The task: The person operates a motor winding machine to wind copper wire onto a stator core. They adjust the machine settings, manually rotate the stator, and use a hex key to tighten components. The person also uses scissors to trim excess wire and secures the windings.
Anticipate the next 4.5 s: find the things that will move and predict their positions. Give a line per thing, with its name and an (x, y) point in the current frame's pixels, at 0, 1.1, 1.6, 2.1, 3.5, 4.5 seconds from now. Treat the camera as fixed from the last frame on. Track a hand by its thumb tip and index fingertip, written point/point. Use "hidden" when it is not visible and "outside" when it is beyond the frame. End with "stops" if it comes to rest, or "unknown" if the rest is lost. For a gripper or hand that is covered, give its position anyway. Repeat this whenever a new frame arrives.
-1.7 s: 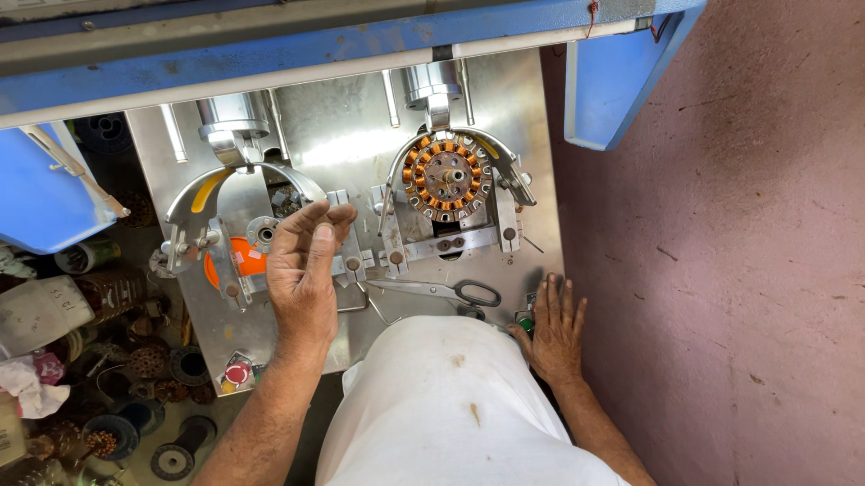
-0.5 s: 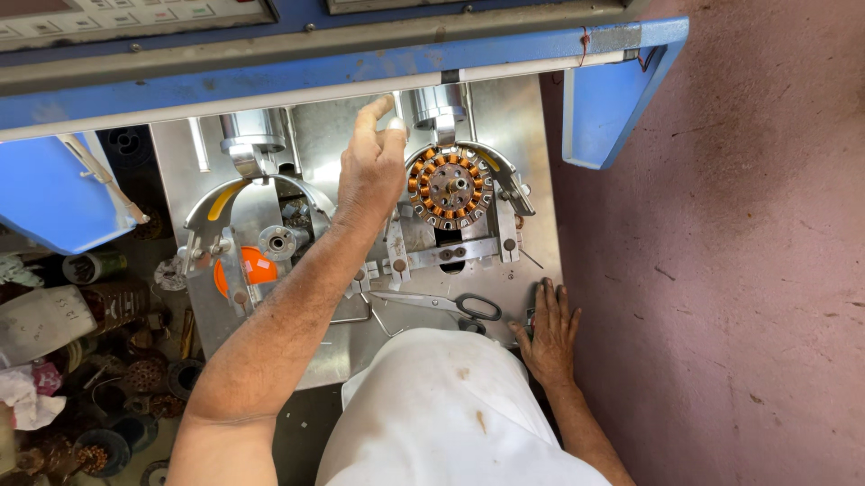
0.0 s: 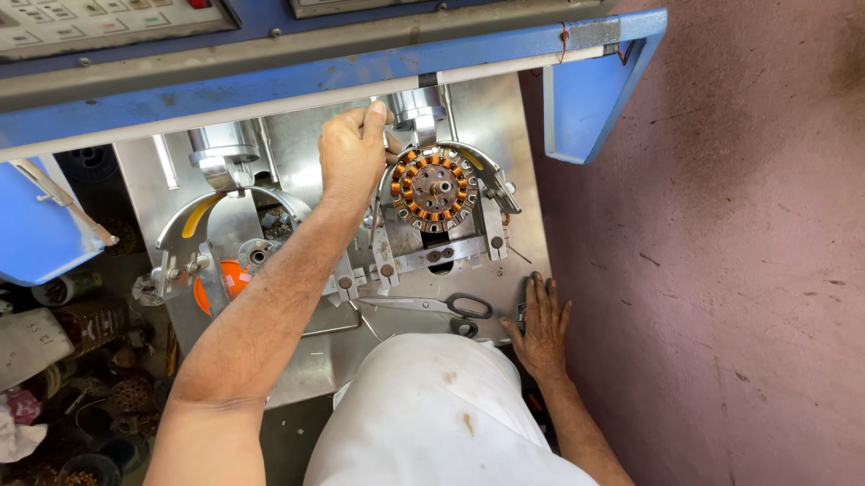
left hand: (389, 104)/(401, 120) (378, 98)/(386, 111) (409, 94)/(406, 94) (386, 121)/(389, 124) (378, 135)/(378, 112) (341, 228)/(333, 199)

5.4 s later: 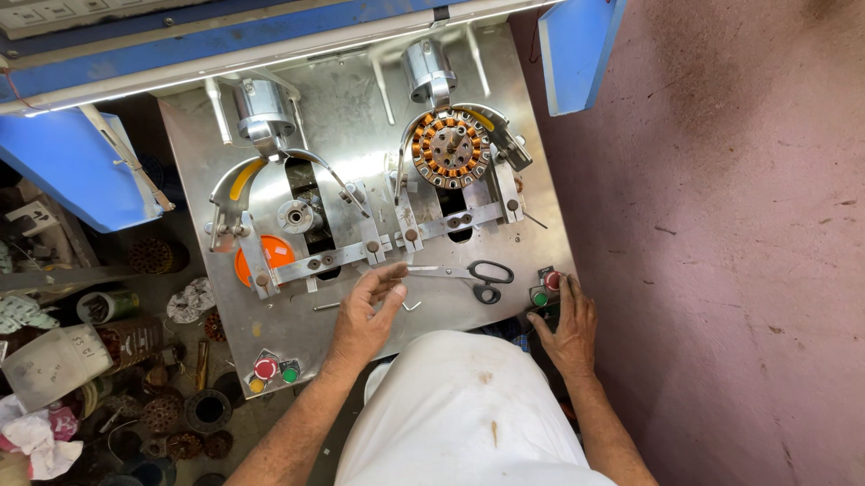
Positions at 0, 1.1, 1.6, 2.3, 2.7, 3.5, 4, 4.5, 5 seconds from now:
left hand: (402, 290)/(402, 268) (477, 259)/(474, 247) (485, 260)/(482, 249) (507, 284)/(503, 274) (526, 266)/(518, 258) (594, 224)/(579, 223) (648, 188)/(630, 188) (750, 98)/(738, 73) (727, 70)/(715, 47)
right hand: (528, 318)/(563, 278) (560, 287)/(564, 277) (567, 268)/(564, 256) (567, 273)/(554, 251) (597, 252)/(595, 251) (603, 179)/(592, 171) (582, 122)/(576, 114) outside outside

